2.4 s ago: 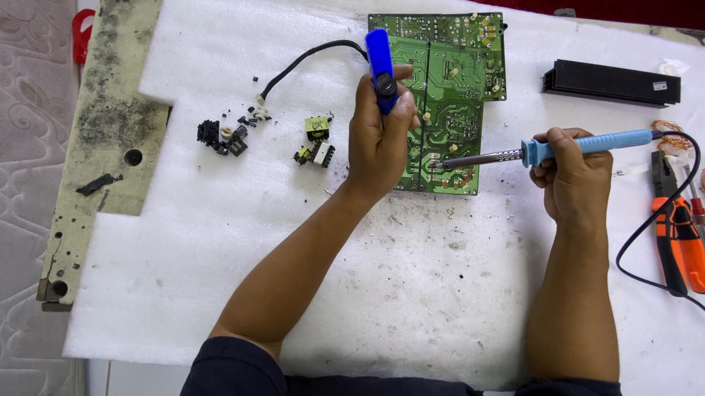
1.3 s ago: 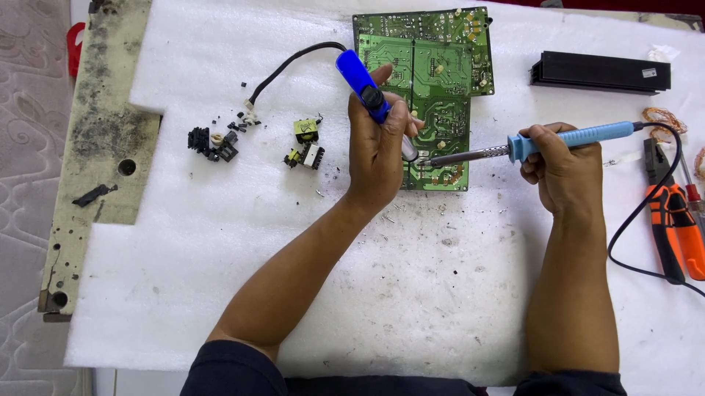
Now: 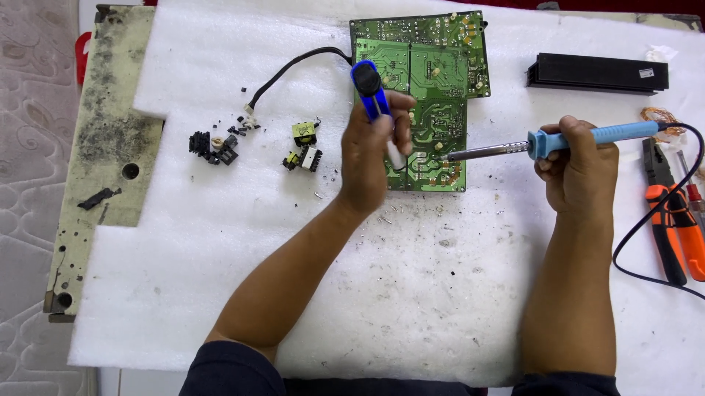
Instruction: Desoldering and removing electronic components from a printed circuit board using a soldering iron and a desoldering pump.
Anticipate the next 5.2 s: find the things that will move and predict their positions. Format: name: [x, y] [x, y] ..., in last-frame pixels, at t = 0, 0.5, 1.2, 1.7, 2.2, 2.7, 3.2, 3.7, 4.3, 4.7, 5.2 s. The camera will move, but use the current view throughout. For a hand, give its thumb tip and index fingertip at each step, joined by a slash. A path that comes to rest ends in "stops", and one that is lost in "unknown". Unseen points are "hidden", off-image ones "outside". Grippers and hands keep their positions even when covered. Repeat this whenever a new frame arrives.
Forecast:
light blue soldering iron: [551, 143] [534, 143] [527, 144] [529, 148] [546, 140] [542, 142] [533, 147] [526, 146] [527, 147] [529, 159] [530, 160]
blue desoldering pump: [378, 110] [328, 102] [332, 97] [367, 109] [381, 116] [341, 119] [326, 99] [356, 106] [377, 106] [384, 101] [383, 108]
left hand: [390, 118]/[409, 106] [328, 89]/[336, 63] [349, 91]/[355, 77] [391, 114]/[381, 81] [404, 121]/[396, 89] [318, 117]/[366, 139] [322, 79]/[328, 45] [373, 101]/[379, 83] [398, 110]/[399, 84] [401, 103]/[388, 58] [409, 114]/[395, 72]
right hand: [565, 119]/[548, 132] [544, 119]/[529, 133] [531, 121]/[525, 134] [525, 132]/[528, 143] [557, 116]/[544, 130] [558, 115]/[539, 132] [546, 118]/[529, 135] [538, 118]/[522, 135] [535, 122]/[530, 141] [537, 135]/[532, 152] [531, 140]/[528, 151]

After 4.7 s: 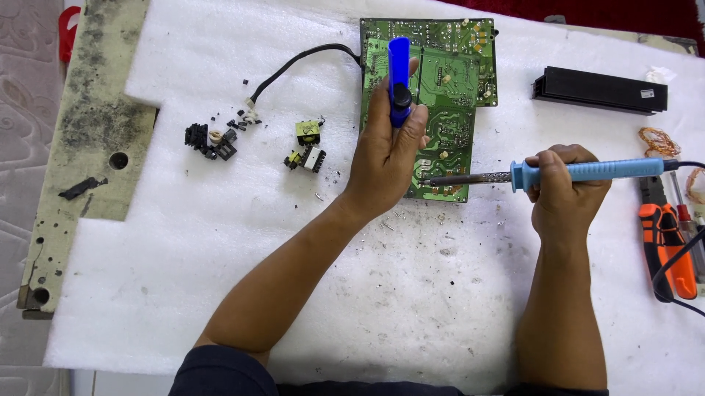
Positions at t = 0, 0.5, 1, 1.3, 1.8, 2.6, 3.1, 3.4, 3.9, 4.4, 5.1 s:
light blue soldering iron: [536, 175] [537, 175] [534, 170] [534, 169] [534, 162] [547, 163] [541, 163] [540, 163] [540, 163] [542, 164] [545, 167]
blue desoldering pump: [401, 108] [400, 115] [401, 115] [401, 117] [410, 123] [363, 109] [365, 107] [364, 107] [363, 108] [361, 108] [384, 108]
left hand: [420, 112]/[408, 63] [427, 123]/[415, 78] [430, 125]/[416, 77] [430, 127]/[417, 79] [433, 132]/[426, 87] [365, 87]/[399, 96] [365, 94]/[394, 94] [365, 95]/[395, 96] [364, 93]/[394, 99] [362, 94]/[393, 97] [407, 115]/[409, 89]
right hand: [545, 151]/[541, 168] [540, 155]/[536, 167] [542, 147]/[537, 161] [537, 148]/[537, 162] [544, 138]/[531, 154] [560, 136]/[544, 153] [552, 136]/[538, 152] [552, 137]/[537, 152] [552, 137]/[536, 152] [553, 138]/[538, 153] [555, 145]/[554, 163]

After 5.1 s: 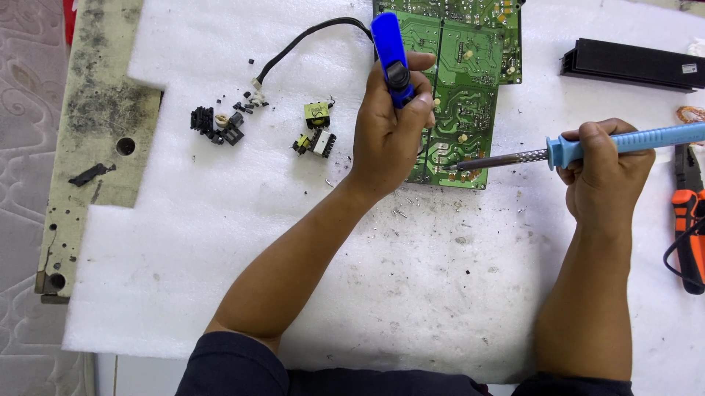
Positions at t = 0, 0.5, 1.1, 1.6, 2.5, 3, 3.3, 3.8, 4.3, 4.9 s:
light blue soldering iron: [573, 151] [573, 160] [572, 155] [563, 145] [562, 147] [607, 139] [596, 141] [588, 142] [573, 144] [562, 147]
blue desoldering pump: [400, 87] [409, 88] [404, 92] [410, 96] [420, 107] [453, 117] [391, 114] [361, 76] [379, 104] [348, 139]
left hand: [425, 94]/[428, 65] [435, 92]/[432, 51] [431, 98]/[427, 55] [437, 102]/[433, 64] [443, 114]/[444, 77] [470, 137]/[476, 110] [372, 103]/[412, 141] [362, 57]/[377, 31] [420, 122]/[401, 98] [373, 175]/[389, 82]
right hand: [586, 126]/[583, 146] [578, 138]/[571, 150] [580, 128]/[572, 145] [569, 121]/[563, 139] [575, 122]/[562, 139] [634, 113]/[609, 132] [619, 115]/[594, 133] [613, 113]/[595, 132] [596, 113]/[576, 134] [585, 113]/[563, 135]

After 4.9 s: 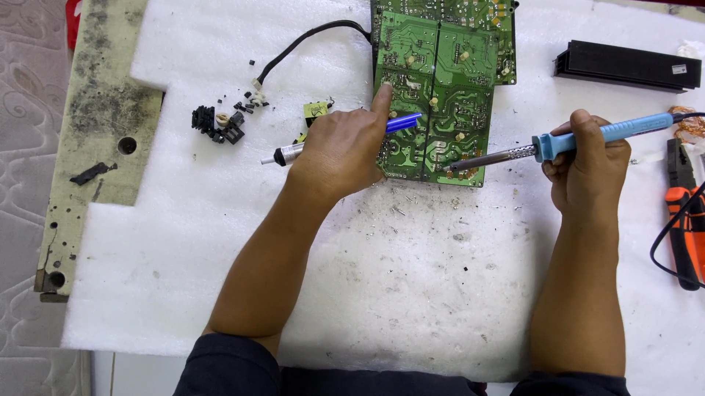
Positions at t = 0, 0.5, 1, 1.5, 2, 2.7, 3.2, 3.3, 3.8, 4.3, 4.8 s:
light blue soldering iron: [556, 145] [554, 145] [561, 155] [556, 166] [556, 160] [606, 143] [566, 145] [567, 145] [558, 144] stops
blue desoldering pump: [347, 137] [345, 137] [342, 135] [404, 88] [416, 102] [477, 136] [340, 61] [339, 65] [378, 76] [396, 66] [401, 68]
left hand: [371, 173]/[386, 82] [375, 175]/[384, 84] [379, 173]/[381, 87] [435, 94]/[424, 42] [444, 111]/[435, 64] [487, 155]/[496, 113] [342, 42]/[364, 11] [343, 45]/[341, 10] [403, 79]/[398, 49] [415, 76]/[421, 43] [422, 81]/[427, 47]
right hand: [578, 111]/[557, 133] [574, 111]/[555, 132] [573, 129]/[568, 145] [565, 139]/[573, 154] [568, 135]/[571, 152] [641, 116]/[622, 140] [586, 116]/[574, 141] [586, 116]/[574, 138] [576, 115]/[564, 137] [574, 115]/[566, 140] [573, 116]/[571, 137]

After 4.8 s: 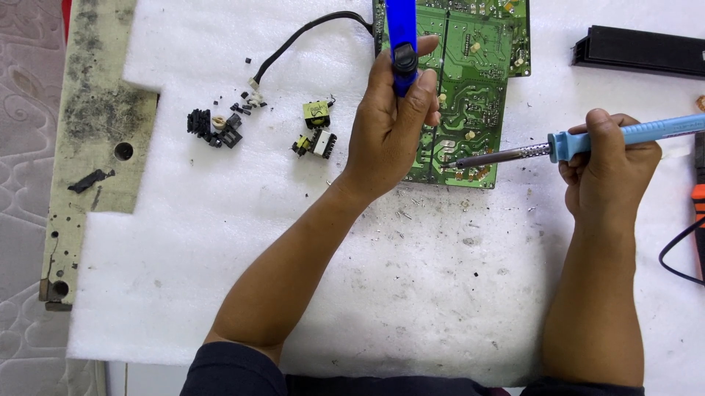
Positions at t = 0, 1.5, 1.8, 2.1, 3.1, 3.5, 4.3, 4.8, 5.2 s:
light blue soldering iron: [573, 144] [568, 180] [572, 176] [577, 174] [580, 175] [580, 174] [576, 164] stops
blue desoldering pump: [404, 68] [409, 86] [409, 86] [414, 88] [414, 87] [413, 88] [403, 87] stops
left hand: [427, 82]/[432, 43] [430, 93]/[434, 57] [429, 93]/[434, 58] [434, 96]/[438, 58] [435, 96]/[436, 56] [433, 97]/[436, 56] [423, 94]/[426, 55] [428, 95]/[431, 58] [426, 97]/[431, 59]
right hand: [594, 112]/[591, 135] [577, 143]/[604, 192] [598, 143]/[603, 183] [616, 141]/[608, 176] [626, 140]/[618, 176] [622, 140]/[617, 175] [596, 130]/[606, 159] [595, 129]/[600, 161] [594, 127]/[597, 157]

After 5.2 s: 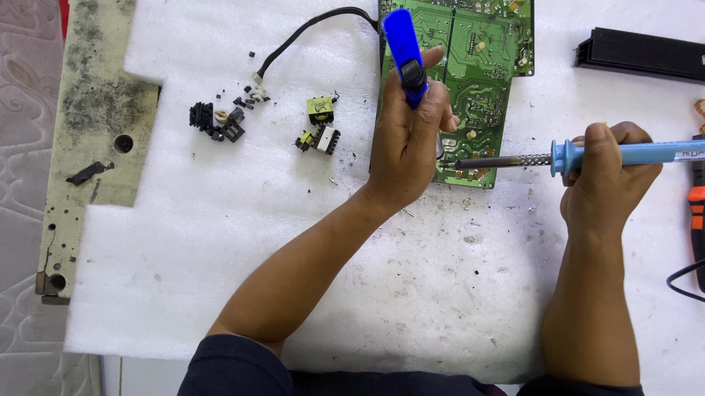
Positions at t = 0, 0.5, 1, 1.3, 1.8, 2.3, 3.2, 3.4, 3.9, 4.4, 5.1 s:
light blue soldering iron: [577, 157] [578, 152] [577, 153] [645, 137] [606, 139] [660, 115] [679, 98] [672, 99] [674, 73] [632, 75] [522, 118]
blue desoldering pump: [414, 85] [416, 86] [422, 91] [478, 110] [370, 85] [338, 55] [380, 105] [363, 125] [336, 75] [317, 98] [324, 114]
left hand: [434, 92]/[439, 55] [437, 94]/[443, 56] [442, 99]/[447, 61] [486, 143]/[490, 112] [364, 66]/[388, 120] [331, 45]/[356, 32] [416, 120]/[404, 96] [398, 162]/[394, 109] [356, 89]/[330, 32] [347, 103]/[312, 53] [395, 117]/[372, 129]
right hand: [596, 127]/[599, 157] [598, 117]/[599, 147] [585, 127]/[601, 154] [684, 109]/[659, 133] [643, 106]/[614, 130] outside/[657, 134] outside/[674, 113] outside/[668, 109] outside/[696, 83] [646, 118]/[661, 87] [453, 187]/[498, 146]

